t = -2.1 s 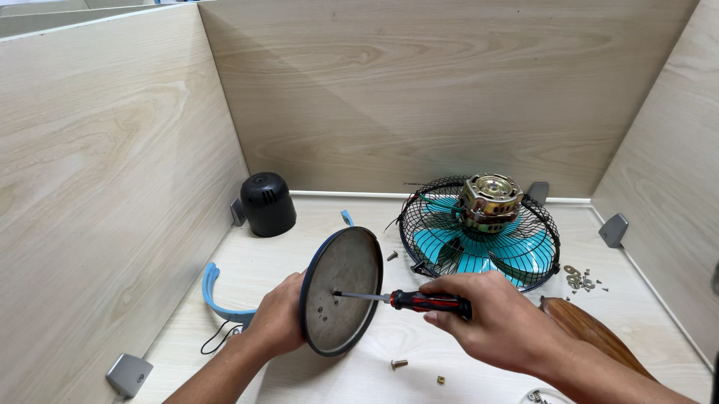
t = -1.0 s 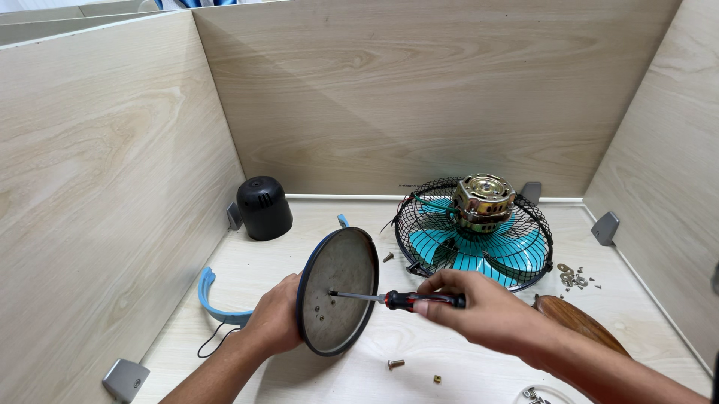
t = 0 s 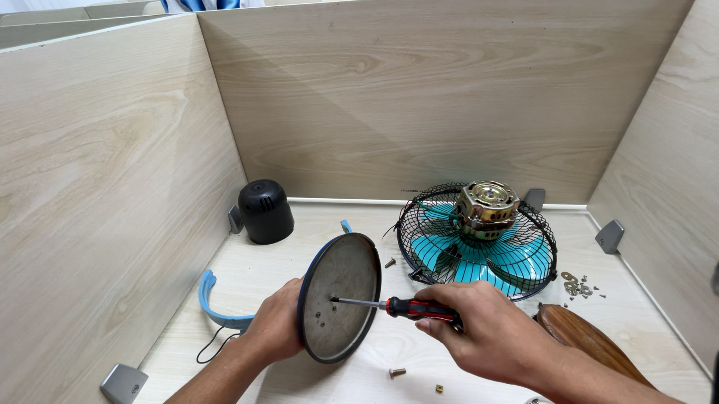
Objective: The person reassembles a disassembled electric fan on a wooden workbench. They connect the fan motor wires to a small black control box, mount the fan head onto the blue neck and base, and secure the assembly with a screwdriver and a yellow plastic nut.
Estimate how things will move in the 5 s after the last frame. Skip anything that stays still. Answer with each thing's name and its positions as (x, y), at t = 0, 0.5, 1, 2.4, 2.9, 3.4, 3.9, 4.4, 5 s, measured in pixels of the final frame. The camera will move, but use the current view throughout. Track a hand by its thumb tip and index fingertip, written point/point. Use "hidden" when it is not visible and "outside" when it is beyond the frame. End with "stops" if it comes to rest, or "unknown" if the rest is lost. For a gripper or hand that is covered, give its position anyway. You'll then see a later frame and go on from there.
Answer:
left hand: (320, 340)/(322, 301) (321, 337)/(323, 292) (320, 338)/(321, 282) (320, 337)/(321, 279) (319, 336)/(324, 278) (317, 329)/(324, 287) (321, 326)/(324, 281) (323, 340)/(333, 289) (324, 329)/(329, 284)
right hand: (423, 328)/(420, 304) (418, 299)/(423, 321) (415, 332)/(410, 315) (407, 316)/(414, 320) (412, 308)/(427, 329) (413, 321)/(417, 317) (413, 308)/(410, 315) (423, 315)/(426, 300) (412, 299)/(421, 306)

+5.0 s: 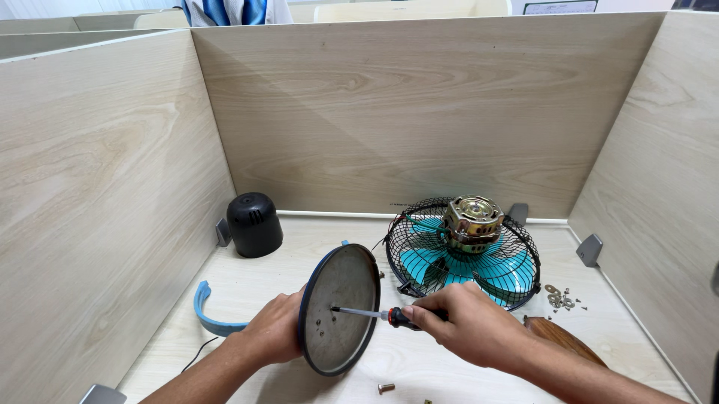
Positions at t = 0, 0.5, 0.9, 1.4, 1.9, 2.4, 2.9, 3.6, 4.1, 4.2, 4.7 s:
blue fan base with curved neck: (338, 310) (341, 309) (339, 308) (330, 263) (344, 247) (329, 297) (319, 319) stops
red and black screwdriver: (399, 318) (449, 314) (483, 346) (478, 364) (474, 362) (474, 364) (485, 370) stops
left hand: (315, 344)/(320, 298) (318, 353)/(329, 299) (316, 359)/(333, 314) (305, 256)/(313, 271) (327, 250)/(327, 218) (307, 293)/(325, 270) (299, 312)/(324, 296) (295, 308)/(322, 293) (294, 302)/(321, 294) (295, 300)/(321, 293) (289, 299)/(324, 280)
right hand: (405, 314)/(414, 321) (459, 317)/(469, 324) (495, 363)/(497, 348) (485, 378)/(486, 358) (481, 383)/(483, 360) (481, 383)/(484, 359) (484, 365)/(486, 347) (497, 380)/(500, 358) (498, 391)/(497, 364) (499, 390)/(497, 364) (491, 386)/(499, 365)

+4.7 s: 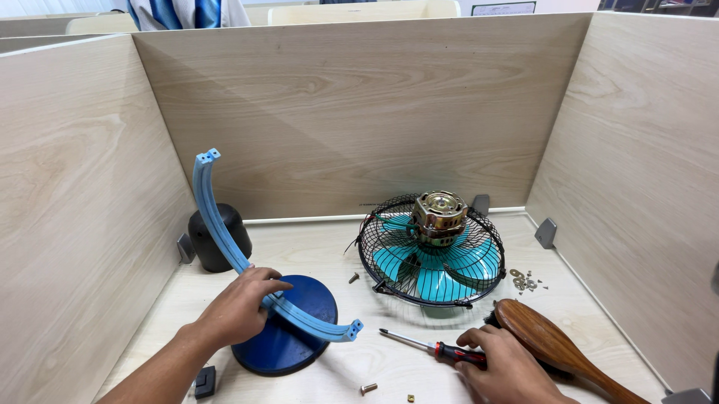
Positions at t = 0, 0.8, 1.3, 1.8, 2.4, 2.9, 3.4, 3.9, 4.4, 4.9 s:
small black control box with wires: (204, 382) (195, 384) outside (265, 344) (315, 262) (333, 254) (342, 241) (321, 244) (310, 265) (320, 276)
caged fan head with teal blades and motor: (433, 249) (433, 249) (433, 249) (433, 249) (428, 246) (439, 260) stops
left hand: (254, 311)/(290, 288) (202, 397)/(185, 354) (231, 350)/(237, 363) (279, 267)/(295, 281) (311, 162)/(325, 171) (328, 160)/(342, 164) (327, 160)/(342, 160) (331, 187)/(339, 188) (317, 210)/(325, 215) (327, 217)/(339, 221)
right hand: (459, 372)/(465, 351) (389, 358)/(391, 342) (386, 358)/(393, 347) (409, 324)/(415, 317) (454, 303)/(444, 309) (484, 319)/(467, 324) (454, 315)/(455, 326) (397, 253)/(393, 244) (369, 244)/(369, 229) (368, 213)/(375, 217)

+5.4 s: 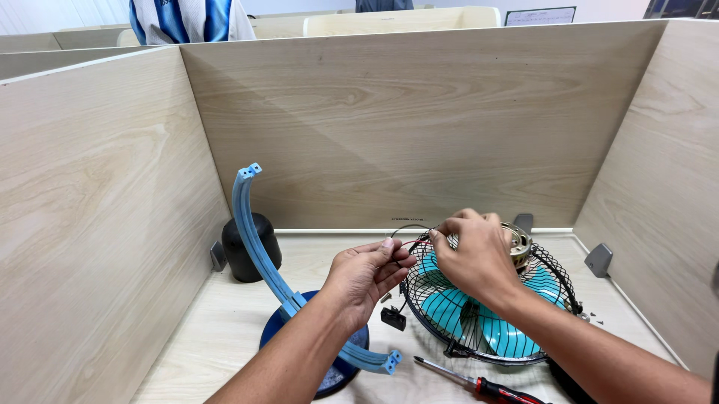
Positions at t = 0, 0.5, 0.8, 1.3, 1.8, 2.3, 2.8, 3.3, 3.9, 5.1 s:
small black control box with wires: (393, 319) (398, 295) (394, 300) (391, 304) (381, 306) (391, 308) (397, 322) (394, 325) (392, 334) (410, 323)
left hand: (390, 238)/(402, 243) (391, 225)/(403, 224) (389, 227)/(400, 224) (398, 222)/(403, 223) (425, 241)/(424, 239) (426, 244)/(429, 240) (434, 253)/(427, 254) (423, 250)/(419, 259) (426, 274)/(422, 276) (419, 262)/(419, 269)
right hand: (433, 234)/(439, 236) (416, 238)/(409, 253) (412, 253)/(406, 252) (411, 260)/(406, 265) (432, 239)/(425, 231) (438, 242)/(434, 243) (438, 240)/(436, 243) (433, 247)/(433, 248) (436, 256)/(436, 256) (430, 259)/(453, 256)

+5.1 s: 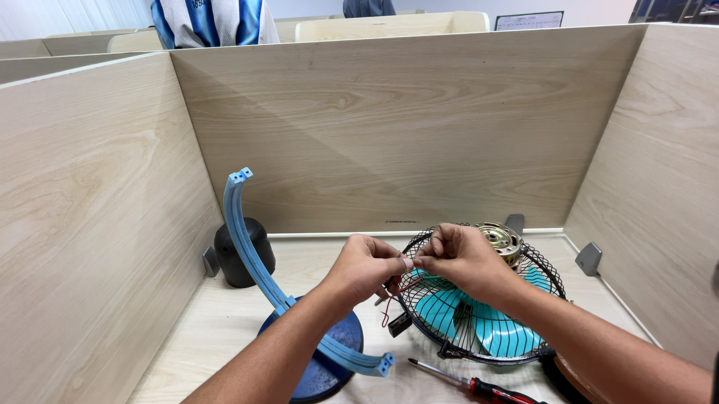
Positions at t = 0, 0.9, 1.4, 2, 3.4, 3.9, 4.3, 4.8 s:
small black control box with wires: (400, 324) (390, 339) (402, 333) (395, 329) (386, 332) (392, 328) stops
left hand: (408, 264)/(408, 271) (413, 291)/(408, 294) (406, 268)/(403, 276) (407, 261)/(406, 269) (407, 279)/(403, 285) (411, 271)/(407, 275) (406, 257)/(404, 265) (409, 266)/(406, 270)
right hand: (419, 260)/(441, 257) (420, 280)/(445, 263) (413, 274)/(445, 264) (415, 272)/(447, 270) (417, 266)/(443, 258) (421, 260)/(450, 257) (419, 264)/(447, 262) (414, 260)/(414, 273)

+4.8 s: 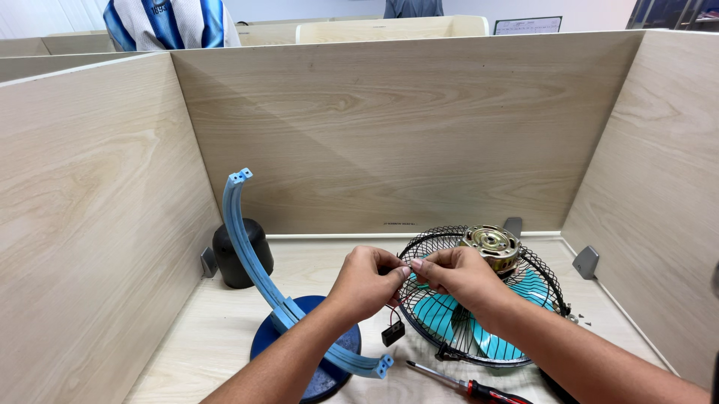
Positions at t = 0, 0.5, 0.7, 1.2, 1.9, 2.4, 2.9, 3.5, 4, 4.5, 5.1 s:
small black control box with wires: (393, 333) (392, 342) (388, 342) (390, 341) (391, 335) (390, 337) (391, 339) (389, 335) (381, 324) stops
left hand: (408, 268)/(405, 272) (409, 275)/(407, 283) (409, 281)/(405, 286) (409, 280)/(407, 284) (405, 277)/(409, 280) (405, 277)/(408, 279) (405, 283)/(409, 284) (404, 280)/(400, 287) (380, 266)/(379, 273) (350, 291)/(352, 268) (351, 301)/(348, 286)
right hand: (413, 262)/(413, 275) (415, 278)/(415, 275) (415, 289)/(415, 282) (419, 277)/(417, 284) (415, 274)/(415, 278) (417, 271)/(414, 283) (415, 280)/(415, 282) (435, 284)/(424, 276) (501, 286)/(491, 279) (511, 310)/(503, 304) (487, 357)/(483, 350)

